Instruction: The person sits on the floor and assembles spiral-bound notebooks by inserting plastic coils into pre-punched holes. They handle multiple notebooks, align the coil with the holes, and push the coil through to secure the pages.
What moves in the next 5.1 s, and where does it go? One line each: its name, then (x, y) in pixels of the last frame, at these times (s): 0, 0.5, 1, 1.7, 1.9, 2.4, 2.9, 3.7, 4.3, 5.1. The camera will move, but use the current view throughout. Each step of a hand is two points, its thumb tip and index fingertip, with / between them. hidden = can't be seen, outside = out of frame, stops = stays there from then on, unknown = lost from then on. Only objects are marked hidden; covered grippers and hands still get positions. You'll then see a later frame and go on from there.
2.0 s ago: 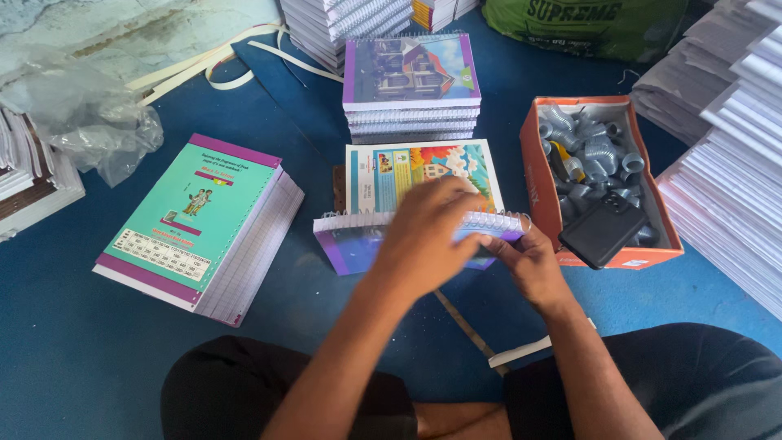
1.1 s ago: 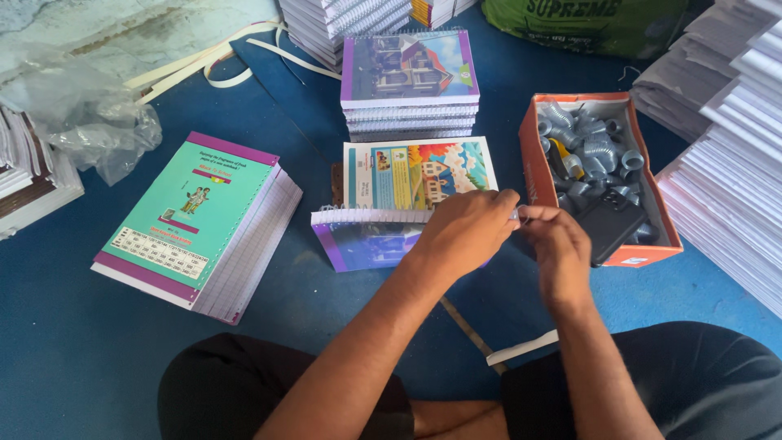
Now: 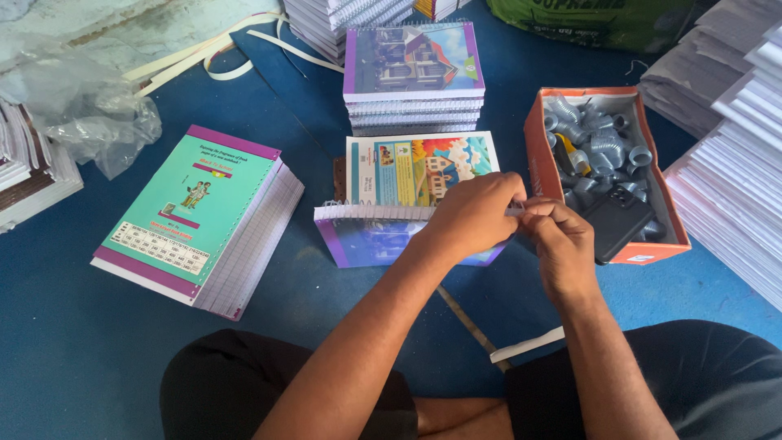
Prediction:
left hand: (518, 221)/(514, 201) (516, 213)/(515, 197) (513, 220)/(519, 213) (517, 203)/(512, 196) (517, 204)/(512, 197) (516, 205)/(507, 201) (518, 214)/(517, 202) (510, 219)/(513, 210) (512, 221)/(505, 204) (393, 215)/(405, 164)
right hand: (532, 215)/(523, 218) (529, 212)/(524, 217) (539, 208)/(529, 211) (534, 207)/(525, 203) (531, 206)/(525, 203) (528, 206)/(526, 208) (539, 202)/(529, 200) (538, 202)/(527, 202) (533, 203)/(528, 203) (504, 229)/(501, 203)

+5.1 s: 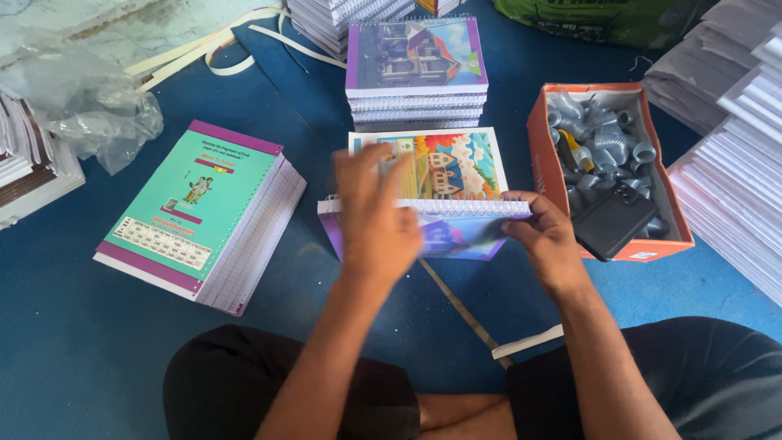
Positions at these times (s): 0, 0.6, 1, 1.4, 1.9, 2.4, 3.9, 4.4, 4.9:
purple spiral notebook with house cover: (424, 230) (424, 230) (428, 234) (431, 234) (434, 239) (439, 226) (441, 210) (431, 216) (432, 219)
left hand: (396, 210)/(408, 159) (359, 231)/(344, 212) (363, 240)/(342, 209) (364, 242)/(351, 217) (371, 243)/(361, 220) (350, 227)/(325, 216) (393, 248)/(388, 229) (375, 252)/(371, 231) (360, 251)/(365, 250)
right hand: (506, 225)/(504, 199) (485, 225)/(494, 208) (492, 237)/(501, 206) (515, 225)/(535, 168) (434, 235)/(417, 206) (450, 211)/(443, 191) (478, 215)/(474, 205) (553, 174)/(528, 204) (511, 192)/(509, 206)

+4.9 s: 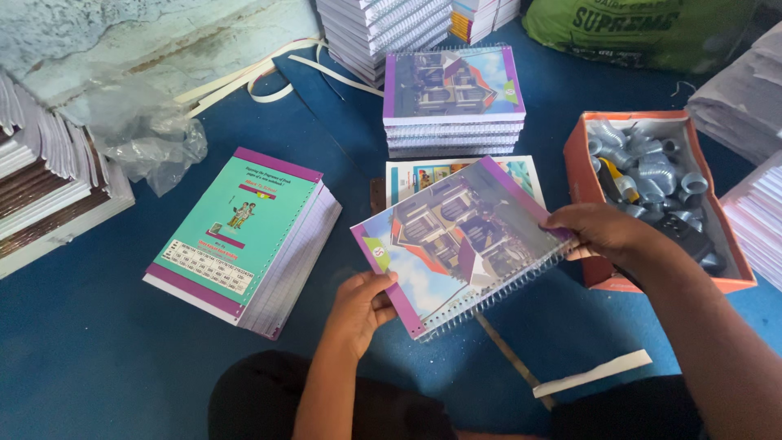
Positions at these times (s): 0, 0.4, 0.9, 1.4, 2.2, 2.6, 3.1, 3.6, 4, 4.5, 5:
purple spiral notebook with house cover: (466, 244) (459, 239) (462, 119) (459, 74) (454, 81) (455, 81) (453, 80) (448, 85) stops
left hand: (392, 275)/(396, 273) (386, 272)/(384, 262) (380, 128)/(381, 123) (393, 80)/(393, 69) (392, 89)/(391, 82) (394, 89)/(388, 82) (390, 84)/(377, 75) (401, 132)/(392, 109) (415, 211)/(411, 189) (415, 234)/(408, 219) (315, 189)/(310, 149)
right hand: (545, 218)/(543, 232) (539, 223)/(536, 230) (538, 129)/(531, 137) (523, 92)/(519, 94) (515, 89)/(515, 96) (515, 93)/(515, 99) (511, 100)/(508, 108) (518, 92)/(520, 93) (490, 194)/(493, 193) (483, 227)/(487, 220) (485, 237)/(491, 223)

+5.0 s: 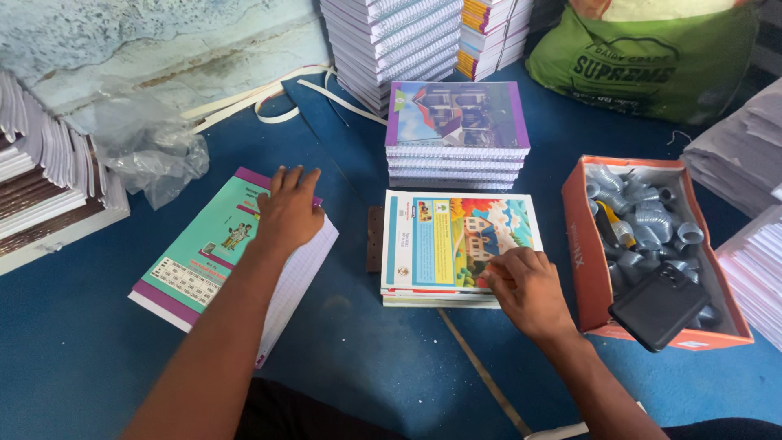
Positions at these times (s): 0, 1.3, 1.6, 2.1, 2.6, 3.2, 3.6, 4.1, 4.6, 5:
teal unbound punched notebook: (230, 248) (225, 244) (229, 244) (222, 245) (225, 246) (233, 246) (233, 238) (233, 212) (421, 221) (519, 269)
left hand: (316, 210)/(314, 169) (317, 215)/(317, 194) (321, 210)/(313, 190) (309, 205)/(286, 158) (310, 203)/(279, 156) (304, 213)/(290, 188) (282, 208)/(278, 191) (258, 164)/(235, 143) (358, 150)/(365, 128) (455, 252)/(449, 212)
right hand: (487, 276)/(494, 261) (489, 274)/(496, 260) (497, 266)/(501, 259) (354, 277)/(360, 252) (288, 268)/(304, 245) (288, 253)/(286, 258) (279, 265)/(268, 252) (340, 223)/(337, 198) (460, 207)/(457, 165) (553, 282)/(581, 239)

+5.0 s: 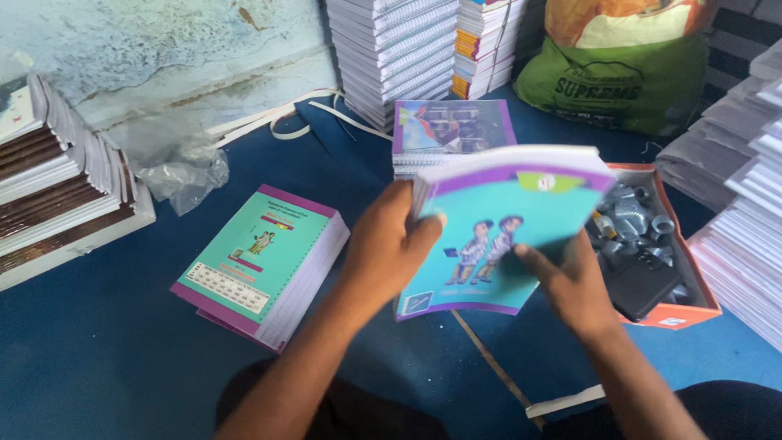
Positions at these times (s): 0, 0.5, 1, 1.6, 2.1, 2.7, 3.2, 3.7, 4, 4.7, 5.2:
teal unbound punched notebook: (491, 238) (492, 275) (493, 283) (494, 279) (496, 275) (488, 278) (485, 276) (461, 267) (432, 252) (458, 261) (480, 285)
left hand: (438, 218)/(433, 189) (439, 269)/(434, 251) (444, 282)/(425, 246) (448, 273)/(424, 245) (445, 275)/(426, 254) (447, 279)/(424, 257) (445, 278)/(427, 260) (421, 268)/(408, 252) (386, 259)/(375, 246) (399, 271)/(397, 258) (377, 254)/(381, 251)
right hand: (520, 249)/(541, 217) (518, 295)/(541, 270) (520, 297)/(541, 267) (522, 287)/(532, 265) (522, 283)/(534, 263) (514, 285)/(526, 260) (511, 284)/(526, 258) (506, 291)/(507, 280) (525, 284)/(515, 282) (526, 288)/(523, 268) (553, 290)/(546, 269)

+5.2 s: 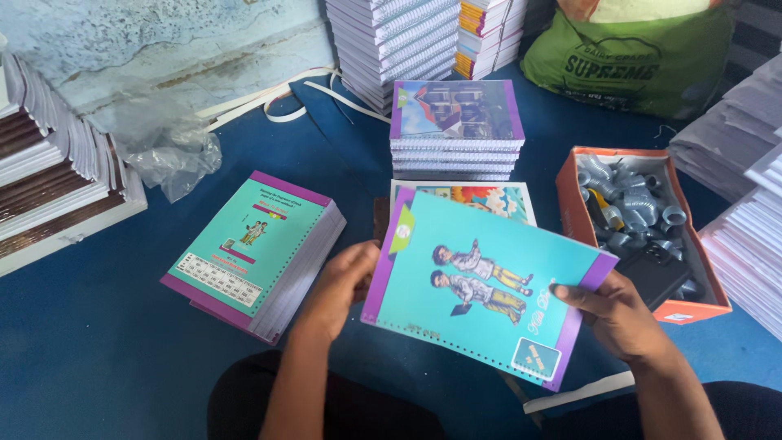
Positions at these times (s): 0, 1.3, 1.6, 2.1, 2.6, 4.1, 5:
teal unbound punched notebook: (484, 285) (483, 285) (484, 285) (482, 286) (483, 287) (480, 223) (476, 224)
left hand: (373, 253)/(379, 246) (414, 290)/(397, 261) (415, 284)/(403, 265) (417, 290)/(406, 271) (417, 296)/(406, 271) (415, 207)/(404, 192) (417, 207)/(408, 198)
right hand: (562, 292)/(555, 267) (567, 297)/(558, 270) (559, 300)/(554, 275) (551, 295)/(546, 282) (552, 297)/(547, 283) (541, 207)/(548, 180) (528, 209)/(541, 188)

